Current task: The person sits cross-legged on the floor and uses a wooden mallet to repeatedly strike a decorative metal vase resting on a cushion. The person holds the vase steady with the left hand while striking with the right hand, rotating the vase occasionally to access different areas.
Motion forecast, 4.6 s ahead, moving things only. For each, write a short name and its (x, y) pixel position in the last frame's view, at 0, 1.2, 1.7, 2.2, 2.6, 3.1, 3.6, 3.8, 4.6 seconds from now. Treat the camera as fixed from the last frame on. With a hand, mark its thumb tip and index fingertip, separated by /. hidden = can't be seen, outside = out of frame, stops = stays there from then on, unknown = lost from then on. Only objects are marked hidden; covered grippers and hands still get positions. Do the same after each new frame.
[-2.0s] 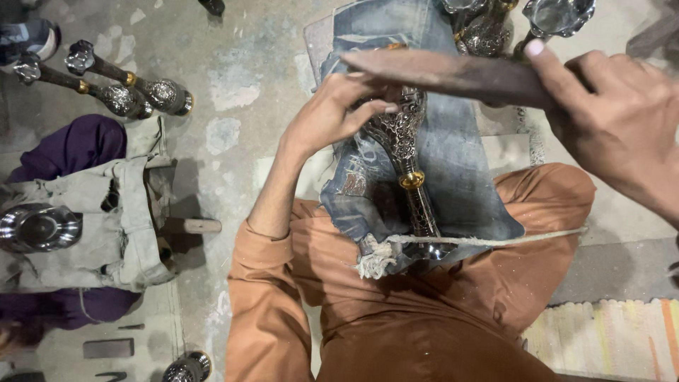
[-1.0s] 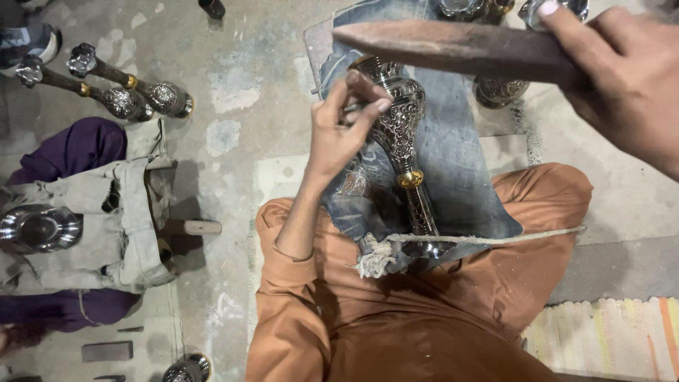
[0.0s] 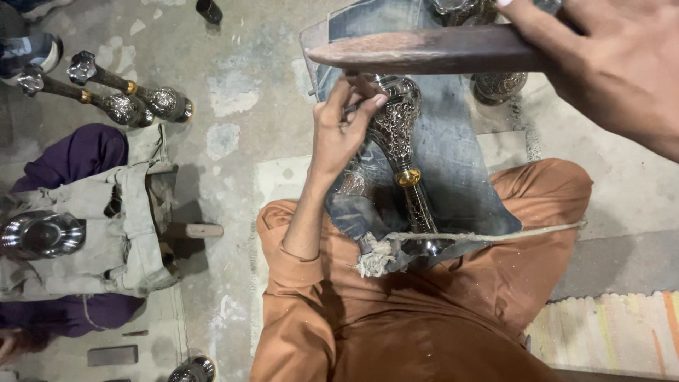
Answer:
long wooden mallet stick: (446, 50) hidden (440, 16) (425, 20) (415, 23) (477, 89) (493, 151) stops
small engraving chisel: (366, 88) (364, 85) (363, 85) (366, 86) (366, 87) (321, 171) hidden hidden hidden
left hand: (377, 97)/(370, 83) (377, 97)/(371, 83) (375, 98)/(367, 78) (377, 100)/(369, 77) (378, 101)/(371, 81) (341, 175)/(331, 165) (422, 258)/(420, 242) (425, 260)/(426, 239) (409, 240)/(427, 228)

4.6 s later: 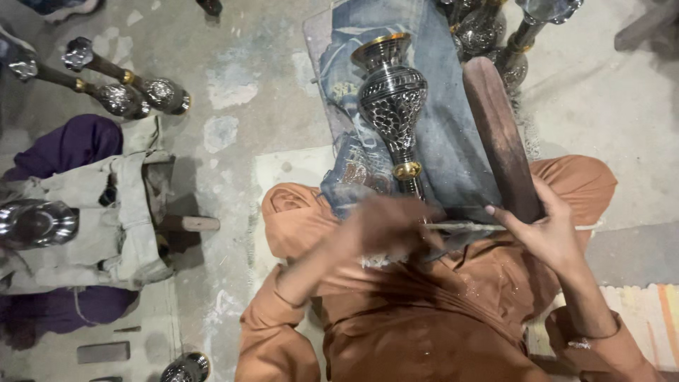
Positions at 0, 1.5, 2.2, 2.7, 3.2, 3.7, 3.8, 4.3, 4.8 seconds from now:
long wooden mallet stick: (502, 140) (509, 132) (530, 134) (586, 86) (575, 65) (563, 28) (477, 23) (442, 25) (454, 44)
small engraving chisel: hidden (304, 107) (361, 108) (368, 78) (378, 80) stops
left hand: (413, 228)/(430, 217) (321, 112)/(315, 93) (366, 107)/(364, 101) (386, 91)/(359, 52) (391, 90)/(379, 60) (386, 94)/(370, 63) (386, 94)/(369, 62) (388, 94)/(374, 60) (390, 93)/(375, 56)
right hand: (495, 210)/(507, 175) (498, 201)/(512, 180) (513, 207)/(525, 193) (560, 191)/(568, 145) (572, 153)/(598, 81) (566, 85)/(577, 17) (557, 81)/(562, 23) (543, 75)/(528, 25) (535, 65)/(525, 7)

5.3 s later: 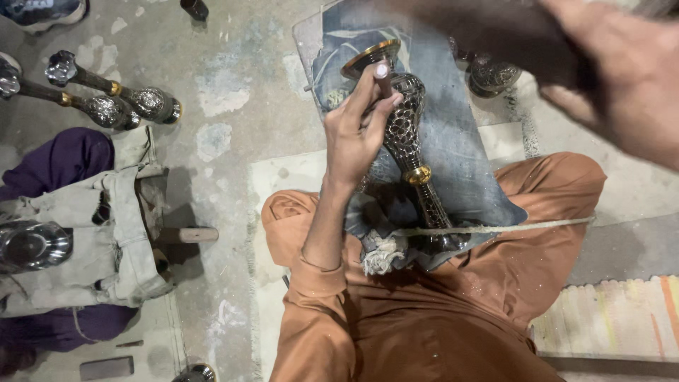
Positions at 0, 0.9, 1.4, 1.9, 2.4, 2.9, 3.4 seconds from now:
long wooden mallet stick: (493, 30) (454, 23) (466, 34) (440, 52) (438, 46) (452, 62) (439, 68)
small engraving chisel: (384, 83) (382, 79) (373, 97) (374, 103) (373, 101) (375, 100) (379, 102)
left hand: (393, 99)/(378, 60) (392, 95)/(380, 58) (384, 108)/(367, 76) (381, 113)/(374, 90) (384, 113)/(372, 85) (382, 113)/(374, 86) (382, 110)/(381, 88)
right hand: (553, 75)/(529, 11) (572, 66)/(541, 2) (590, 68)/(576, 7) (563, 80)/(528, 27) (528, 83)/(496, 26) (526, 98)/(509, 20) (538, 84)/(514, 34)

